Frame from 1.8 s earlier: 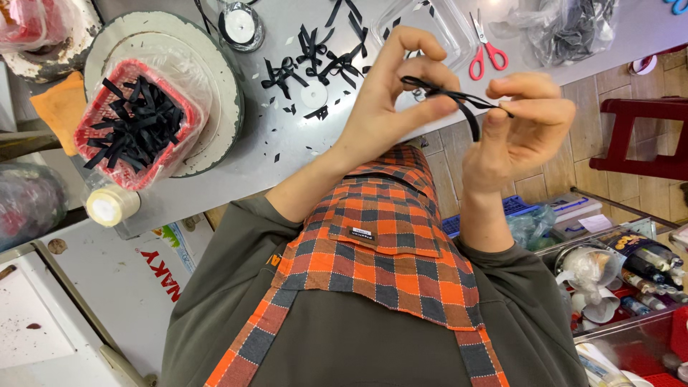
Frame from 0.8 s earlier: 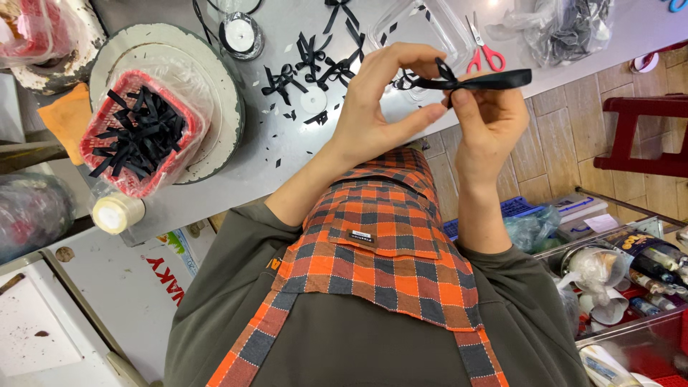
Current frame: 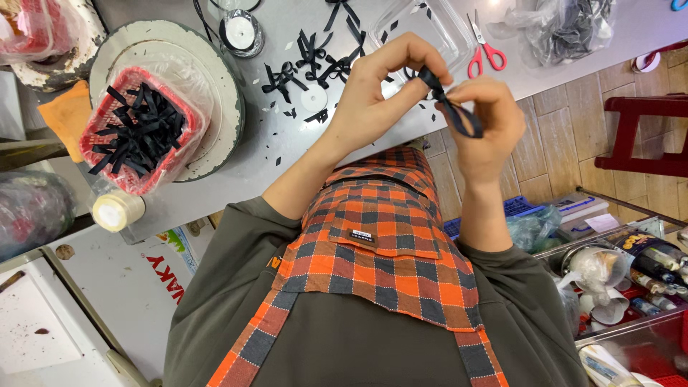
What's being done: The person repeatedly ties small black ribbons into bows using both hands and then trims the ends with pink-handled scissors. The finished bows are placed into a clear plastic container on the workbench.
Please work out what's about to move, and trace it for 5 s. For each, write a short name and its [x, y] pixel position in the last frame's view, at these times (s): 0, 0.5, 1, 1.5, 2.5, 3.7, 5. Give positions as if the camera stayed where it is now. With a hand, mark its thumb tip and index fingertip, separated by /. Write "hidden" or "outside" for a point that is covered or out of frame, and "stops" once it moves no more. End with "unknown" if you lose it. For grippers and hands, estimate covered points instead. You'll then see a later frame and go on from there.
black ribbon bow: [441, 96] [436, 93] [442, 95] [445, 93] [491, 89] [473, 73] [444, 85]
left hand: [425, 82]/[439, 69] [421, 74]/[431, 58] [425, 80]/[433, 59] [425, 78]/[427, 68] [435, 123]/[418, 75] [434, 105]/[438, 43] [423, 67]/[418, 64]
right hand: [444, 95]/[457, 88] [457, 95]/[465, 89] [478, 83]/[473, 58] [482, 64]/[479, 51] [507, 56]/[537, 75] [490, 47]/[512, 56] [469, 71]/[500, 112]

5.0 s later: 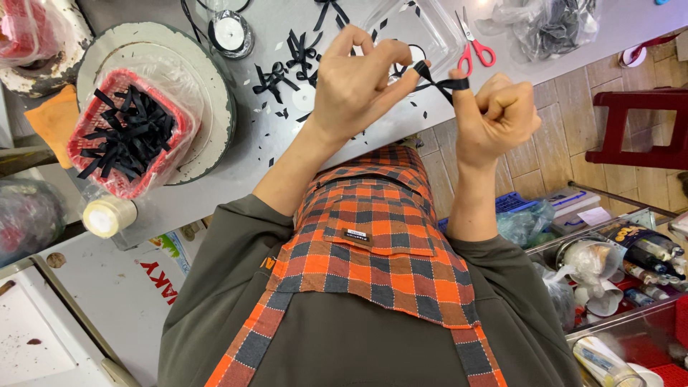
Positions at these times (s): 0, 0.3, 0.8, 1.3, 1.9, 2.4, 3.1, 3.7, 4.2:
pink-handled scissors: [472, 45] [472, 45] [472, 45] [472, 45] [472, 45] [472, 45] [483, 67] [487, 79] [416, 113]
black ribbon bow: [435, 84] [432, 80] [436, 89] [430, 91] [444, 67] [442, 82] [434, 36] [416, 30] [413, 42]
left hand: [414, 66]/[408, 63] [405, 67]/[400, 70] [419, 95]/[406, 54] [421, 91]/[409, 47] [429, 86]/[414, 39] [421, 112]/[408, 74] [419, 97]/[433, 54] [405, 98]/[417, 53] [399, 104]/[414, 61]
right hand: [460, 69]/[492, 109] [453, 72]/[482, 110] [457, 66]/[478, 102] [447, 101]/[450, 79] [439, 72]/[452, 80] [483, 56]/[479, 53] [471, 82]/[494, 68] [476, 100]/[482, 80] [421, 143]/[416, 115]

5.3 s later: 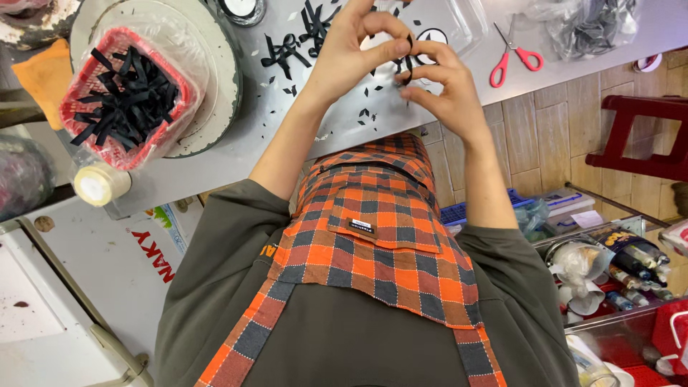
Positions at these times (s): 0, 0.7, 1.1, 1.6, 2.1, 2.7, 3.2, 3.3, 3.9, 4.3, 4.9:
black ribbon bow: [407, 65] [417, 29] [385, 53] [472, 68] [468, 77] [473, 52] [471, 54] [469, 57] [461, 69] [464, 76] [475, 71]
left hand: [403, 49]/[401, 1] [409, 54]/[407, 47] [406, 59]/[395, 63] [424, 74]/[424, 74] [433, 80]/[438, 76] [449, 62]/[469, 46] [450, 64]/[470, 44] [450, 70]/[473, 47] [445, 75]/[471, 51] [448, 69]/[450, 34] [456, 62]/[443, 36]
right hand: [409, 97]/[408, 76] [441, 4]/[449, 5] [465, 32]/outside [532, 67]/[504, 78] [525, 76]/[516, 69] [484, 74]/[490, 56] [482, 52]/[476, 48] [476, 50]/[471, 47] [472, 76]/[462, 68] [491, 73]/[474, 69] [475, 69]/[494, 65]

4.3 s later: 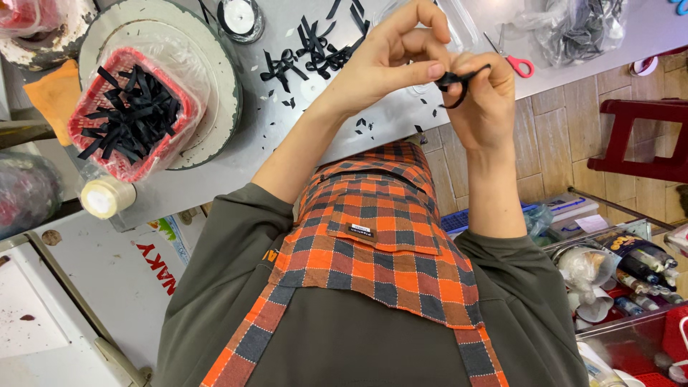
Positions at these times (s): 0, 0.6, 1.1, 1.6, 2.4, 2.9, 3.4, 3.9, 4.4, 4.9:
black ribbon bow: [456, 80] [466, 75] [452, 68] [460, 55] [443, 68] [451, 66] [444, 70] [436, 67] [452, 81] [465, 63]
left hand: [439, 73]/[440, 40] [447, 66]/[434, 41] [445, 59]/[452, 55] [421, 37]/[427, 31] [444, 84]/[440, 27] [434, 53]/[445, 35] [437, 48]/[439, 36] [430, 40]/[431, 34] [444, 61]/[445, 51] [440, 61]/[436, 29]
right hand: [482, 76]/[466, 73] [467, 73]/[484, 68] [455, 68]/[468, 65] [495, 74]/[509, 66] [457, 66]/[463, 65] [446, 77]/[463, 83] [460, 90]/[478, 73] [462, 92]/[461, 86] [471, 49]/[454, 46] [506, 48]/[523, 57]

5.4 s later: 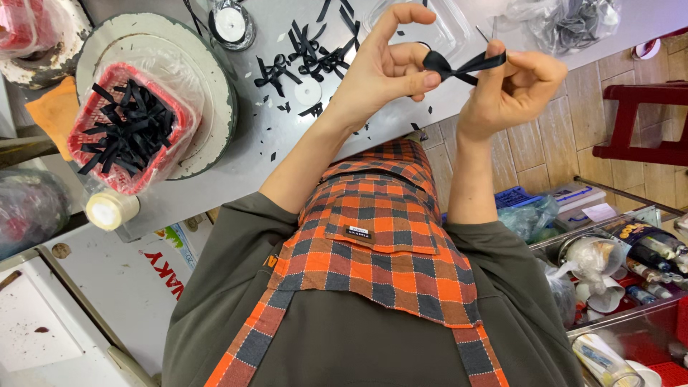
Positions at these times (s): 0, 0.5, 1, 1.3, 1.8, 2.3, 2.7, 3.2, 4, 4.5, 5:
pink-handled scissors: [490, 45] [490, 45] [490, 45] [490, 45] [490, 45] [490, 45] [490, 45] [490, 45] [490, 45] [490, 45] [493, 61]
black ribbon bow: [454, 73] [455, 68] [450, 72] [444, 73] [438, 75] [446, 78] [443, 84] [441, 72] [443, 71] [459, 59] [446, 27]
left hand: [436, 83]/[430, 22] [419, 82]/[403, 45] [422, 76]/[442, 52] [427, 67]/[439, 57] [423, 64]/[415, 64] [429, 63]/[417, 55] [427, 70]/[411, 68] [420, 61]/[406, 53] [431, 72]/[430, 47] [435, 90]/[435, 50] [429, 69]/[433, 53]
right hand: [497, 49]/[517, 61] [473, 44]/[510, 51] [471, 49]/[487, 50] [461, 56]/[475, 57] [453, 63]/[469, 54] [468, 66]/[484, 89] [463, 71]/[496, 97] [461, 69]/[479, 100] [442, 84]/[450, 74] [477, 60]/[485, 48] [485, 82]/[508, 66]

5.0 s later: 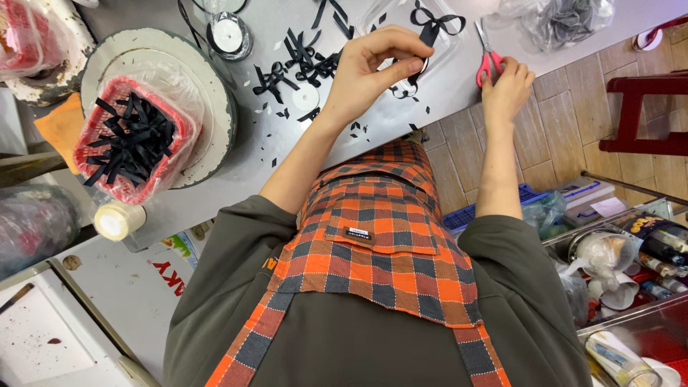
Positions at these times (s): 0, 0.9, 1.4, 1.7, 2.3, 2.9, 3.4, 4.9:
pink-handled scissors: [488, 56] [437, 109] [425, 111] [417, 110] [490, 54] stops
black ribbon bow: [434, 25] [436, 26] [425, 37] [417, 40] [300, 79] stops
black ribbon strip: hidden hidden hidden hidden [385, 102] [397, 95] [445, 82] [449, 81]
black ribbon spool with white center: [408, 57] [408, 57] [408, 57] [408, 57] [408, 57] [408, 57] [394, 34] [385, 27]
left hand: [420, 67]/[423, 52] [416, 93]/[434, 50] [409, 101]/[427, 58] [404, 105]/[418, 60] [305, 95]/[295, 89] [396, 82]/[384, 68] [367, 20]/[350, 8] [432, 88]/[446, 70]
right hand: [482, 78]/[504, 60] [438, 142]/[432, 114] [433, 145]/[424, 116] [426, 144]/[423, 115] [485, 77]/[512, 47] [391, 109]/[392, 99] [453, 90]/[447, 93] [472, 86]/[463, 81]

